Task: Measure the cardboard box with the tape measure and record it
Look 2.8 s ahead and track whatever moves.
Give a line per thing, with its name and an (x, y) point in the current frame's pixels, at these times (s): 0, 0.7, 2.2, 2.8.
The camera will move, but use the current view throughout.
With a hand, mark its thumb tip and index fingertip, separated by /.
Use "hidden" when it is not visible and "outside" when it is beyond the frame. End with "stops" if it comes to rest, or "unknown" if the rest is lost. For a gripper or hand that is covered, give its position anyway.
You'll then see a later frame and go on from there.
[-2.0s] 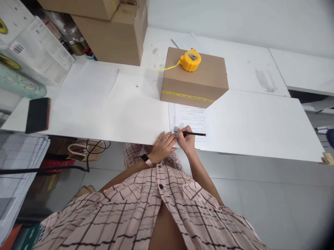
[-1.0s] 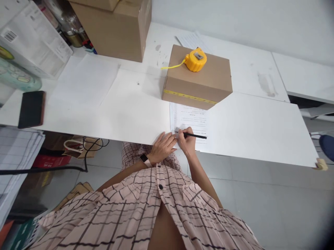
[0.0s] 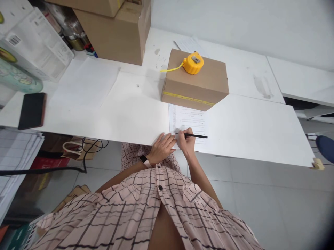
black pen: (193, 135) (192, 132) (204, 132) (198, 128)
left hand: (175, 149)/(176, 140) (175, 149)/(177, 140) (174, 149)/(177, 141) (200, 71)/(199, 49)
right hand: (180, 130)/(183, 135) (180, 129)/(182, 134) (201, 127)/(199, 125) (206, 128)/(204, 119)

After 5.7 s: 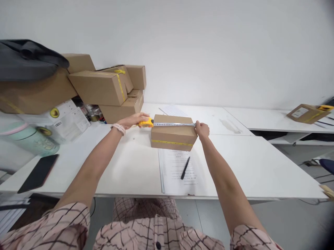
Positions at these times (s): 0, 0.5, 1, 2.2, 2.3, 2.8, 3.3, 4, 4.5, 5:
yellow tape measure: (148, 123) (176, 153) (181, 151) (159, 134) (170, 143) (175, 163) (182, 164) (175, 191) (175, 193) (167, 185)
cardboard box with yellow tape: (174, 132) (174, 132) (174, 132) (176, 126) (176, 125) (174, 125) (174, 125) (172, 129) stops
left hand: (150, 120)/(150, 118) (177, 145)/(182, 149) (183, 145)/(186, 150) (163, 131)/(160, 127) (173, 142)/(170, 136) (179, 161)/(177, 157) (186, 165)/(182, 158) (179, 199)/(178, 184) (178, 203)/(178, 186) (171, 197)/(165, 168)

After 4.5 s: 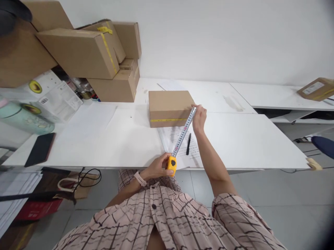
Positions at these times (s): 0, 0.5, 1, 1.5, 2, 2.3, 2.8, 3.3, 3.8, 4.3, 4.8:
black pen: (188, 144) (189, 145) (190, 146) (189, 147) (186, 151) (181, 147) (182, 151) stops
yellow tape measure: (172, 165) (164, 159) (148, 139) stops
left hand: (174, 173)/(174, 160) (168, 168)/(162, 145) (150, 144)/(147, 131) (175, 174)/(176, 167) (173, 170)/(174, 162) (171, 167)/(174, 161) stops
right hand: (197, 106)/(189, 106) (178, 131)/(174, 136) (188, 141)/(192, 137) (195, 146)/(189, 142) (179, 145)/(177, 143) (170, 148)/(172, 150) (171, 150)/(175, 154) stops

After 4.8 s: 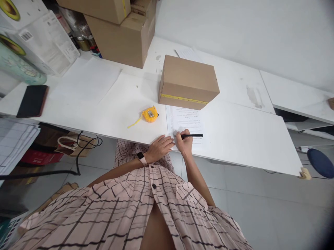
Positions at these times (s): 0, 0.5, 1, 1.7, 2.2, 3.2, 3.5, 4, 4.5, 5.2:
yellow tape measure: (150, 115) (150, 115) (150, 115) (152, 114) (174, 123) (154, 62) (154, 65) (163, 81) (201, 112) (198, 115)
left hand: (171, 149)/(174, 144) (171, 149)/(174, 145) (171, 149)/(174, 145) (156, 123)/(154, 109) (177, 130)/(177, 120) (159, 53)/(160, 59) (159, 53)/(159, 60) (173, 89)/(174, 84) (217, 99)/(208, 107) (211, 106)/(201, 108)
right hand: (178, 133)/(181, 137) (179, 132)/(181, 136) (180, 131)/(182, 136) (196, 133)/(193, 124) (191, 118)/(181, 120) (212, 77)/(208, 82) (211, 78)/(209, 82) (220, 68)/(216, 72) (194, 55)/(192, 60) (195, 58)/(191, 66)

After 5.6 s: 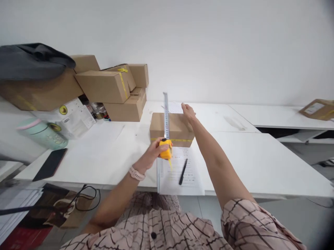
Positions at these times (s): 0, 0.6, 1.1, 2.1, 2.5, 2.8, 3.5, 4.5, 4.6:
yellow tape measure: (166, 149) (150, 129) (170, 140) (173, 159) (168, 170) (168, 173) (166, 167) (160, 146) (160, 146)
cardboard box with yellow tape: (172, 130) (174, 129) (174, 119) (173, 120) (173, 121) (171, 129) (172, 125) stops
left hand: (170, 145)/(170, 143) (154, 126)/(151, 125) (171, 137)/(170, 132) (177, 160)/(175, 154) (171, 172)/(170, 162) (172, 180)/(171, 168) (170, 178)/(166, 154) (163, 198)/(164, 189) (162, 196)/(163, 190)

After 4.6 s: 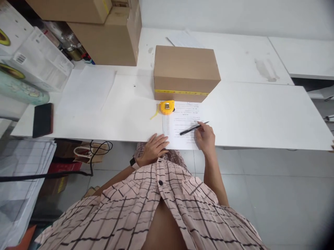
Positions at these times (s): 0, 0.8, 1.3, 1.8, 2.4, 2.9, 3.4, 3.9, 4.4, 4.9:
black pen: (194, 128) (206, 128) (187, 127) (188, 127) (185, 129) (187, 128) stops
left hand: (169, 151)/(170, 146) (173, 146)/(172, 135) (172, 143)/(172, 136) stops
right hand: (199, 131)/(197, 123) (200, 116)/(195, 120) (174, 123)/(176, 128) (174, 124)/(176, 127) (172, 126)/(176, 130) (173, 125)/(177, 130) stops

